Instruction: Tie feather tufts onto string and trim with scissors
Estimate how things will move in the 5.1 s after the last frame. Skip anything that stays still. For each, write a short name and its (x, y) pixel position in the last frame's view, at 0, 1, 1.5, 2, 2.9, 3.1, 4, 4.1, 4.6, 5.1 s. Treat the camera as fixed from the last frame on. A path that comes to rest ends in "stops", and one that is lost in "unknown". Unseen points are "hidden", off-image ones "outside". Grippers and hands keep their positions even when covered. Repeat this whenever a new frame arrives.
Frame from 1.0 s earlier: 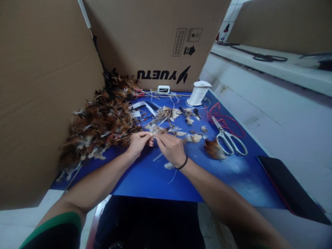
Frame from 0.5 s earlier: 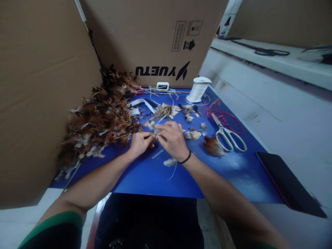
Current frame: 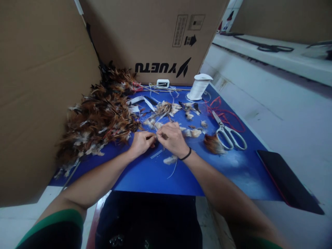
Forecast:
small brown feather tuft: (156, 140) (156, 142) (160, 142) (162, 144) stops

